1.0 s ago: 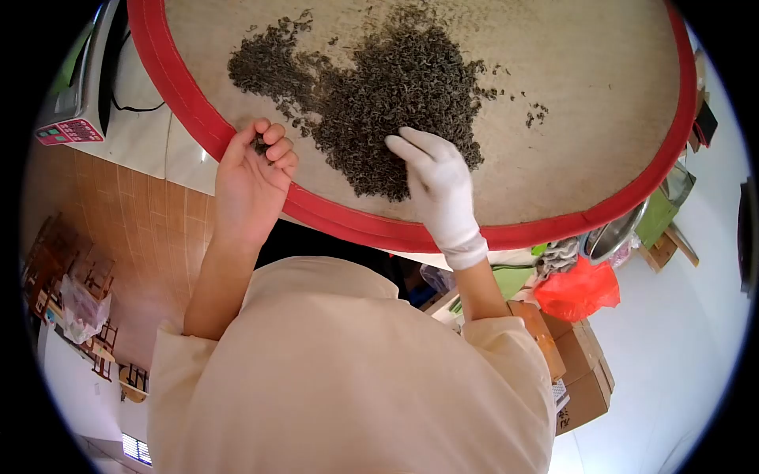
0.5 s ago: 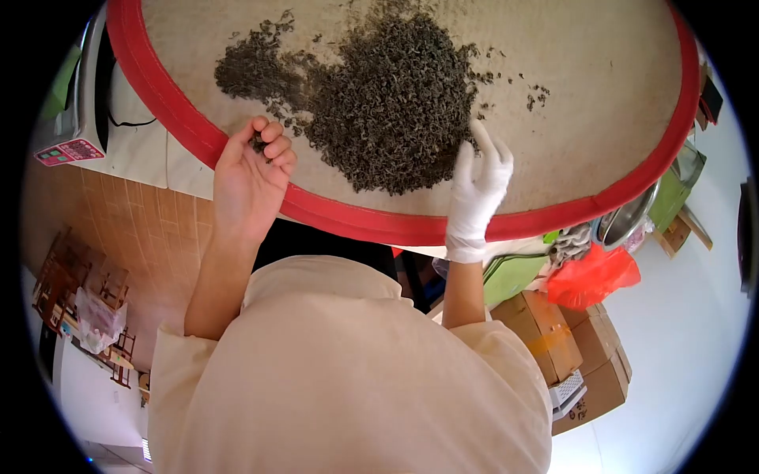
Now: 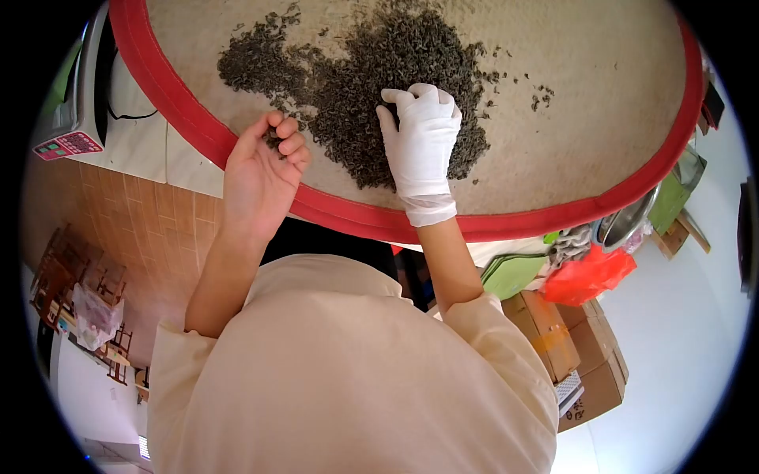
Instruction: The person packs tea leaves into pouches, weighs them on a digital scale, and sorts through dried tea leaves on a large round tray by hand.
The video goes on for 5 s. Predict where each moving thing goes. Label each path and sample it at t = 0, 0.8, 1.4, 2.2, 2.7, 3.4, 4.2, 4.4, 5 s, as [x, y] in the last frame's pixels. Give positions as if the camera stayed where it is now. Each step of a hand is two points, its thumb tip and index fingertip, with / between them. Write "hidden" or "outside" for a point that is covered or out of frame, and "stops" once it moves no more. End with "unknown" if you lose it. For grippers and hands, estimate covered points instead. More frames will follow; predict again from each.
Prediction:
small handful of dried tea leaves: [273, 139] [326, 154] [295, 136] [287, 142] [298, 139] [298, 143] [286, 139] stops
left hand: [266, 119]/[271, 122] [317, 123]/[335, 130] [289, 113]/[296, 118] [281, 121]/[287, 123] [295, 117]/[301, 119] [293, 121]/[301, 121] [279, 117]/[287, 121] [284, 116]/[291, 118] [286, 121]/[294, 122]
right hand: [384, 107]/[387, 94] [343, 177]/[356, 148] [474, 139]/[484, 132] [402, 66]/[413, 63] [467, 86]/[452, 89] [466, 119]/[483, 114] [466, 159]/[466, 144] [482, 161]/[483, 153] [456, 182]/[439, 178]

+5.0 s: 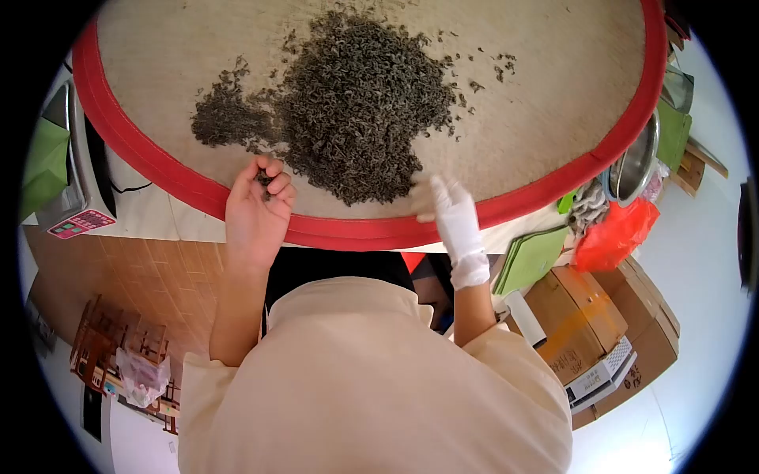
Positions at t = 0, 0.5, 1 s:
right hand: [434, 175]/[420, 176] [375, 172]/[359, 166] [435, 149]/[437, 121]

